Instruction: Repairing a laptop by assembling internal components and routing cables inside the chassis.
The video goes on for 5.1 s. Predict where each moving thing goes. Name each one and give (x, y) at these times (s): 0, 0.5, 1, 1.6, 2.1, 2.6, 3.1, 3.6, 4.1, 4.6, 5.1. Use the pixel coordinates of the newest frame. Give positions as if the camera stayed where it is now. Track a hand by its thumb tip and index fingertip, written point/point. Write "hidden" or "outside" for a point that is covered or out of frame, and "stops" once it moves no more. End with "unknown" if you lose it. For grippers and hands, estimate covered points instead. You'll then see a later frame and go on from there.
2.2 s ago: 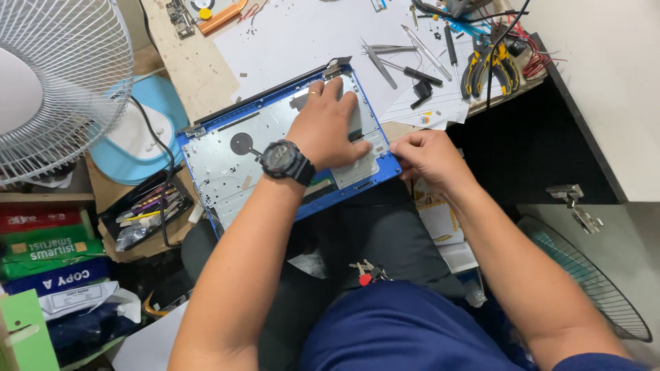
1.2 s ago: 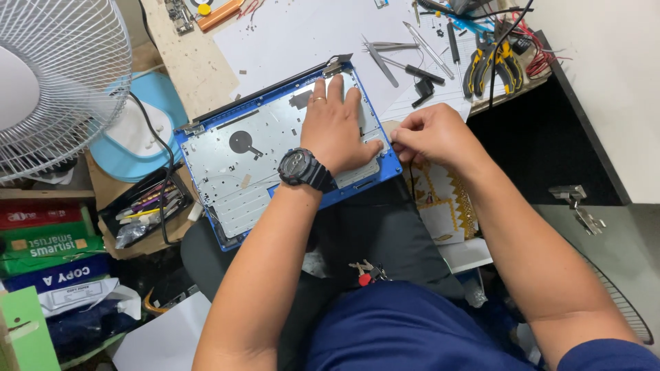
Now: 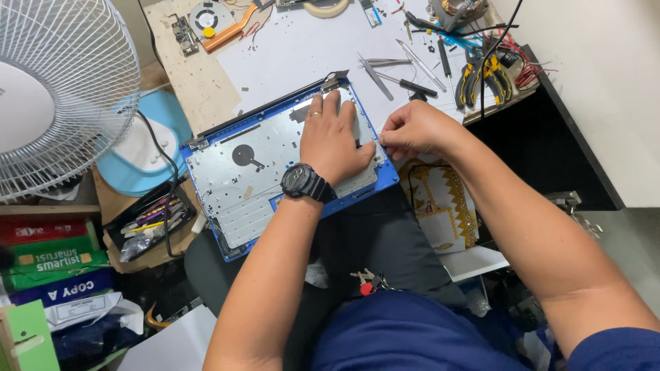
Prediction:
blue laptop chassis with metal backplate: (289, 163) (289, 162) (288, 165) (291, 166) (295, 161) (288, 163) (281, 164) (281, 168) (282, 167) (274, 167) (265, 171)
left hand: (370, 144)/(347, 104) (371, 142)/(347, 102) (370, 143)/(350, 109) (368, 141)/(351, 111) (362, 145)/(341, 115) (283, 175)/(271, 148) (276, 176)/(263, 144) (192, 192)/(160, 182) (195, 199)/(209, 195) (220, 214)/(221, 200) (221, 206)/(224, 198)
right hand: (382, 138)/(386, 144) (380, 138)/(386, 142) (378, 133)/(382, 139) (379, 135)/(386, 137) (381, 132)/(388, 136) (379, 116)/(384, 114) (289, 158)/(282, 153) (273, 172)/(253, 167) (252, 195)/(247, 178) (229, 220)/(196, 200) (217, 224)/(194, 203)

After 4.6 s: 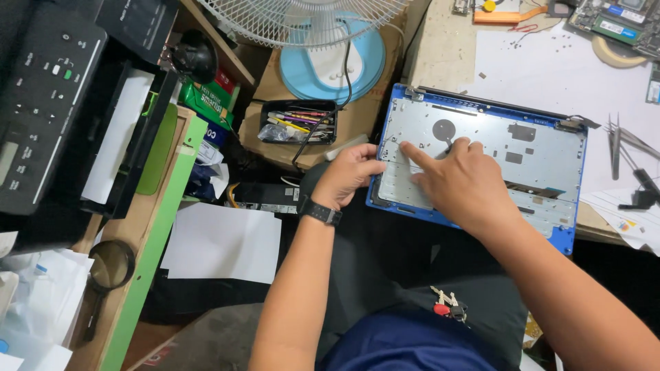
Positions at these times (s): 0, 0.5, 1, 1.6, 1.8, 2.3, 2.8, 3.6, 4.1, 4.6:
thin black speaker cable: hidden hidden (383, 155) (379, 143) (379, 144) (385, 150) (391, 156) (387, 147) (394, 150) (395, 145)
left hand: (383, 165)/(388, 154) (390, 160)/(393, 155) (375, 163)/(389, 157) (377, 192)/(380, 177) (380, 190)/(379, 174) (376, 159)/(372, 157) (381, 167)/(377, 165) (374, 162)/(371, 159) (384, 174)/(385, 163) (382, 167)/(379, 169)
right hand: (416, 178)/(403, 143) (402, 174)/(400, 144) (417, 171)/(410, 145) (413, 172)/(410, 146) (401, 186)/(396, 147) (406, 181)/(403, 145) (402, 191)/(402, 166) (396, 213)/(396, 203) (397, 204)/(402, 204) (397, 201)/(402, 204)

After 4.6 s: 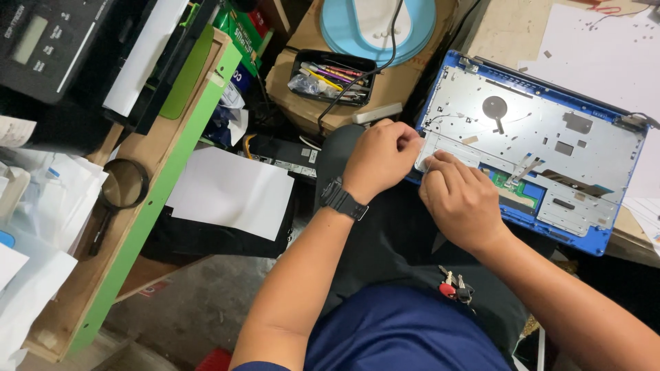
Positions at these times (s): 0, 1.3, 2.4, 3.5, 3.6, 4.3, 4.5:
thin black speaker cable: (436, 116) (435, 119) (437, 121) (427, 132) (437, 125) (432, 125) (431, 124)
left hand: (417, 137)/(413, 140) (419, 138)/(415, 140) (413, 140)/(412, 139) (414, 137)/(412, 132) (420, 142)/(416, 132) (403, 175)/(414, 149) (405, 172)/(417, 152)
right hand: (428, 175)/(434, 178) (427, 177)/(434, 177) (427, 183)/(426, 172) (433, 190)/(428, 175) (424, 194)/(425, 172) (425, 188)/(420, 170) (424, 189)/(420, 166)

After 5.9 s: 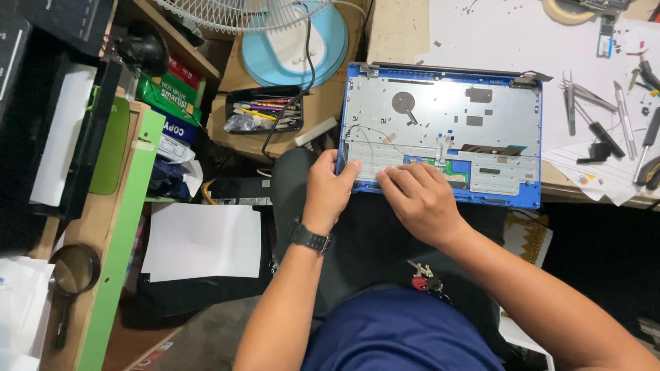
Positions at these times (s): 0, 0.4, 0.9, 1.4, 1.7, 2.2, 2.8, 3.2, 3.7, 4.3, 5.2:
thin black speaker cable: (358, 127) (360, 119) (366, 121) (365, 121) (365, 119) (365, 124) (370, 120) (359, 130) (353, 139) stops
left hand: (358, 160)/(354, 154) (354, 135)/(347, 141) (355, 135)/(349, 141) (354, 134)/(350, 138) (353, 134)/(350, 137) (352, 136)/(347, 138) (356, 134)/(355, 137) (352, 146)/(348, 150) (326, 131)/(341, 139) (342, 131)/(352, 130) (346, 128)/(352, 129)
right hand: (389, 187)/(382, 172) (403, 197)/(401, 178) (405, 196)/(401, 178) (403, 185)/(400, 151) (416, 178)/(426, 141) (448, 161)/(431, 137) (447, 155)/(430, 142) (400, 141)/(377, 119) (390, 148)/(360, 128) (379, 142)/(351, 127) (369, 139)/(352, 125)

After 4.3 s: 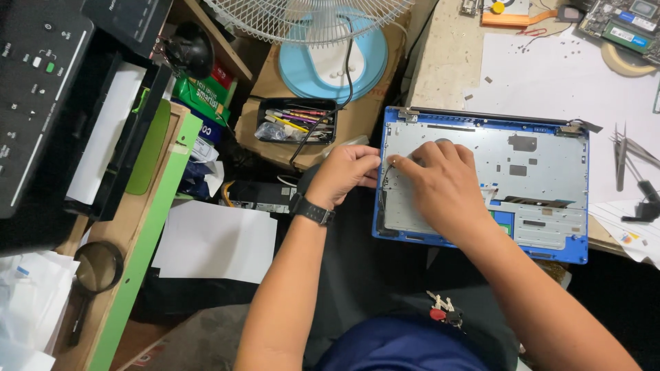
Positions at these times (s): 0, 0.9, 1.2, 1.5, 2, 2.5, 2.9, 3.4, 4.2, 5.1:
left hand: (378, 158)/(387, 157) (382, 155)/(387, 155) (383, 154)/(386, 155) (383, 156)/(387, 157) (383, 148)/(386, 151) (382, 140)/(387, 140) (382, 133)/(384, 140) (389, 126)/(390, 131) (395, 122)/(395, 129) (398, 122)/(401, 124)
right hand: (421, 178)/(393, 159) (410, 173)/(394, 157) (411, 174)/(392, 158) (410, 177)/(394, 161) (410, 170)/(391, 154) (411, 165)/(392, 152) (413, 160)/(392, 142) (430, 152)/(408, 130) (468, 136)/(446, 119) (461, 145)/(438, 124)

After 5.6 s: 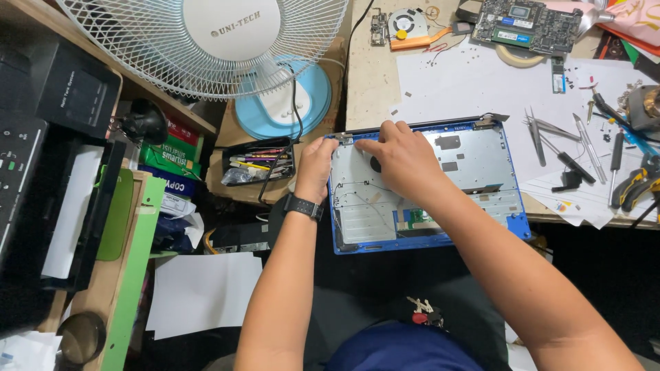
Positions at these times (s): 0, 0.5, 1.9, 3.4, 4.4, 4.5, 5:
blue laptop chassis with metal backplate: (423, 182) (420, 180) (422, 182) (421, 182) (421, 166) (419, 164) (421, 155)
left hand: (334, 141)/(341, 144) (332, 137)/(338, 141) (400, 160)/(413, 143) (342, 191)/(331, 173) (341, 195)/(339, 180) stops
right hand: (386, 162)/(356, 146) (393, 153)/(366, 137) (468, 148)/(445, 131) (529, 222)/(535, 214) (501, 223)/(502, 216) (500, 221)/(501, 213) (504, 204)/(507, 193)

